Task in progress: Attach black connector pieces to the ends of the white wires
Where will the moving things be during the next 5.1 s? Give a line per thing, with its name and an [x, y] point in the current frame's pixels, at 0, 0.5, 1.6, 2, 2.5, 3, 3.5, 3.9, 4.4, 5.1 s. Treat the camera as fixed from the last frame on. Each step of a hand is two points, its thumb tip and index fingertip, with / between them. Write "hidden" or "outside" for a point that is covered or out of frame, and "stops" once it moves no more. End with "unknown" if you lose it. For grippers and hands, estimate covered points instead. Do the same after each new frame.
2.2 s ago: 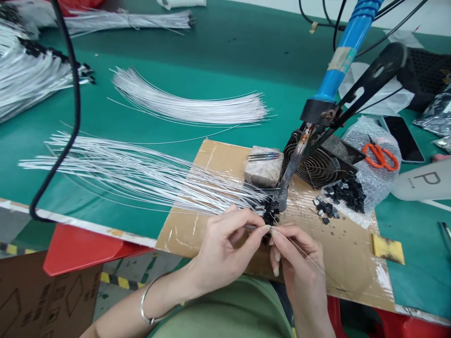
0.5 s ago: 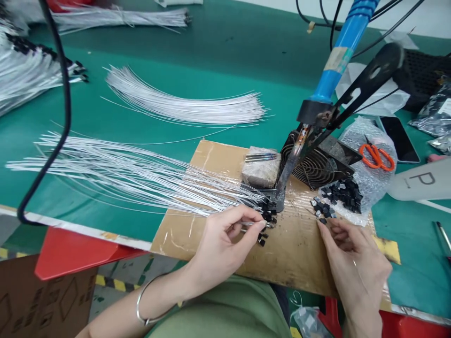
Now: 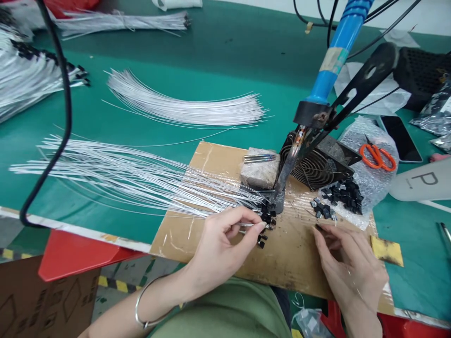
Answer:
pair of thin white wires: [155, 213] [155, 212] [163, 209] [165, 207] [166, 205] [168, 200] stops
small black connector: [318, 227] [318, 231] [271, 224] [271, 223] [271, 214] [272, 204] [274, 196] stops
silver solder wire: [354, 284] [361, 285] [313, 253] [314, 252] [314, 262] [311, 251] [314, 243] stops
left hand: [257, 222]/[260, 230] [257, 219]/[261, 227] [267, 222]/[267, 231] [269, 219]/[267, 230] [267, 211]/[266, 219] [266, 202]/[266, 210] [268, 195]/[268, 201] stops
right hand: [321, 227]/[323, 228] [319, 230]/[320, 231] [273, 221]/[272, 223] [274, 220]/[273, 222] [300, 220]/[295, 212] [285, 217]/[287, 233] [286, 209]/[289, 225] stops

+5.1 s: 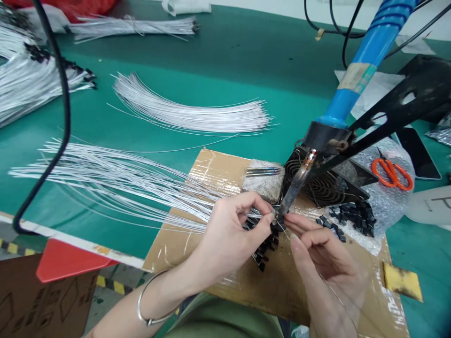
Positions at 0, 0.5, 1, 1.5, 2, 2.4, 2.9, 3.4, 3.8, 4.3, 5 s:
silver solder wire: [321, 277] [320, 284] [318, 285] [317, 283] [316, 285] [315, 285] [315, 287] [315, 289] [314, 289] stops
right hand: [293, 235]/[295, 251] [293, 236]/[293, 255] [291, 237]/[291, 255] [290, 237]/[290, 253] [288, 237]/[289, 253] [287, 238]/[289, 252] [286, 238]/[287, 252] stops

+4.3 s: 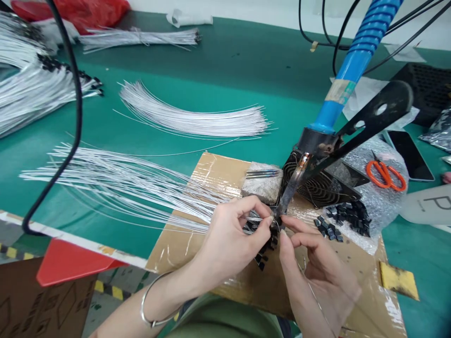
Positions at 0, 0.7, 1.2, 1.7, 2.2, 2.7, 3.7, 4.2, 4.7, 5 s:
small black connector: [276, 220] [277, 221] [276, 221] [277, 221] [277, 221] [276, 222] [277, 221] [277, 220] [277, 222] [266, 220]
left hand: [269, 219]/[271, 226] [269, 219]/[270, 227] [268, 219]/[270, 227] [269, 220]/[270, 228] [268, 219]/[270, 228] [268, 220]/[270, 228] [268, 220]/[268, 227] [270, 219]/[270, 226] [270, 220]/[268, 227] [255, 218]/[261, 226]
right hand: [283, 235]/[283, 249] [283, 238]/[283, 250] [281, 237]/[282, 248] [279, 239]/[282, 246] [278, 239]/[281, 247] [278, 239]/[281, 246] [282, 234]/[282, 244] [281, 233]/[282, 243] [281, 235]/[281, 245] [303, 240]/[305, 251]

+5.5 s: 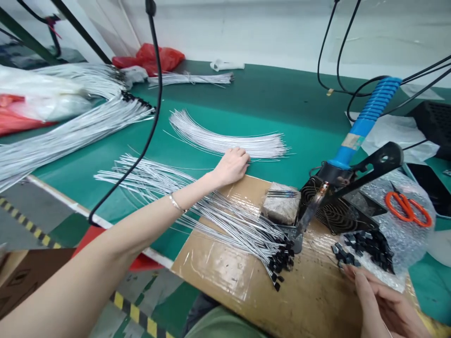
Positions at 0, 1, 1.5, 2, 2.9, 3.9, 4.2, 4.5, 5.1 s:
silver solder wire: [346, 315] [384, 331] [385, 333] outside [313, 332] [334, 325] [329, 316] [325, 308] [325, 306]
pair of thin white wires: hidden [200, 162] [210, 158] [204, 175] [183, 227] [187, 231] [188, 234] [190, 234] [192, 227]
left hand: [249, 164]/[247, 164] [266, 168]/[266, 161] [274, 168]/[274, 159] [258, 179]/[258, 189] [271, 274]/[262, 283] [281, 264]/[277, 273] [285, 271]/[287, 275] [284, 263]/[282, 273] [286, 260]/[282, 271]
right hand: [351, 278]/[358, 282] [350, 274]/[355, 282] [349, 273]/[356, 283] [358, 277]/[360, 286] [286, 280]/[281, 299] [305, 273]/[292, 265] [305, 282]/[302, 270] [303, 279]/[299, 267] [294, 268]/[289, 267]

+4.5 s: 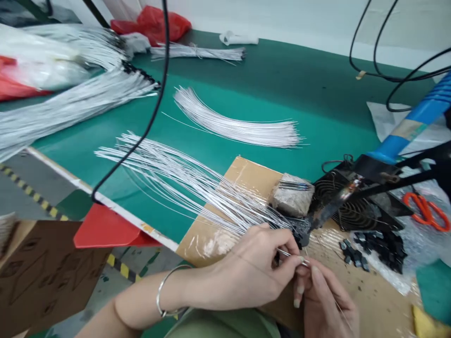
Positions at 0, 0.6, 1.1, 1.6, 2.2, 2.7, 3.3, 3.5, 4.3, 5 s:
silver solder wire: [337, 305] [339, 304] [341, 299] [337, 298] [342, 304] [342, 307] [351, 305] [348, 303] [351, 308] outside
pair of thin white wires: [197, 220] [200, 214] [201, 214] [201, 213] [203, 214] stops
left hand: [295, 257]/[292, 267] [297, 254]/[292, 265] [295, 256]/[286, 270] [293, 251]/[288, 264] [295, 250]/[288, 259] [294, 251]/[289, 263] [293, 254]/[293, 271] [291, 251]/[292, 269] [290, 250]/[292, 265] [291, 242]/[290, 246]
right hand: [313, 274]/[309, 262] [306, 263]/[300, 261] [308, 263]/[299, 267] [306, 263]/[298, 262] [312, 261]/[301, 255] [310, 262]/[300, 259] [308, 264]/[301, 272] [309, 263]/[300, 266] [310, 262]/[301, 263] [361, 272]/[343, 267]

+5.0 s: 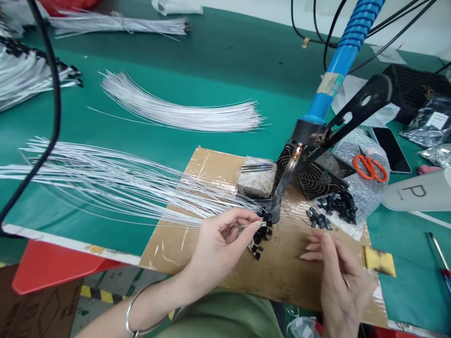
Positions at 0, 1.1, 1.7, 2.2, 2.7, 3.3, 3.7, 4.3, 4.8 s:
silver solder wire: [345, 280] [329, 269] [307, 289] [322, 266] [310, 273] [308, 271] [313, 281] [307, 268] [311, 261]
pair of thin white wires: [151, 219] [151, 218] [149, 217] [152, 218] [154, 218] [155, 217] [158, 215] [160, 212] [162, 212]
small black connector: hidden hidden [279, 226] [286, 235] [268, 232] [267, 231] [269, 226] [272, 217] [272, 212]
left hand: [257, 223]/[258, 227] [258, 221]/[256, 227] [253, 220]/[252, 226] [264, 227]/[258, 233] [267, 233]/[262, 238] [268, 232]/[263, 238] [267, 223]/[263, 230] [268, 214]/[265, 221] [268, 208]/[265, 216]
right hand: [321, 232]/[310, 232] [299, 227]/[292, 230] [281, 227]/[280, 226] [287, 230]/[286, 227] [273, 231]/[268, 227] [275, 231]/[267, 225] [297, 233]/[290, 217] [286, 234]/[286, 251] [286, 225]/[288, 244]

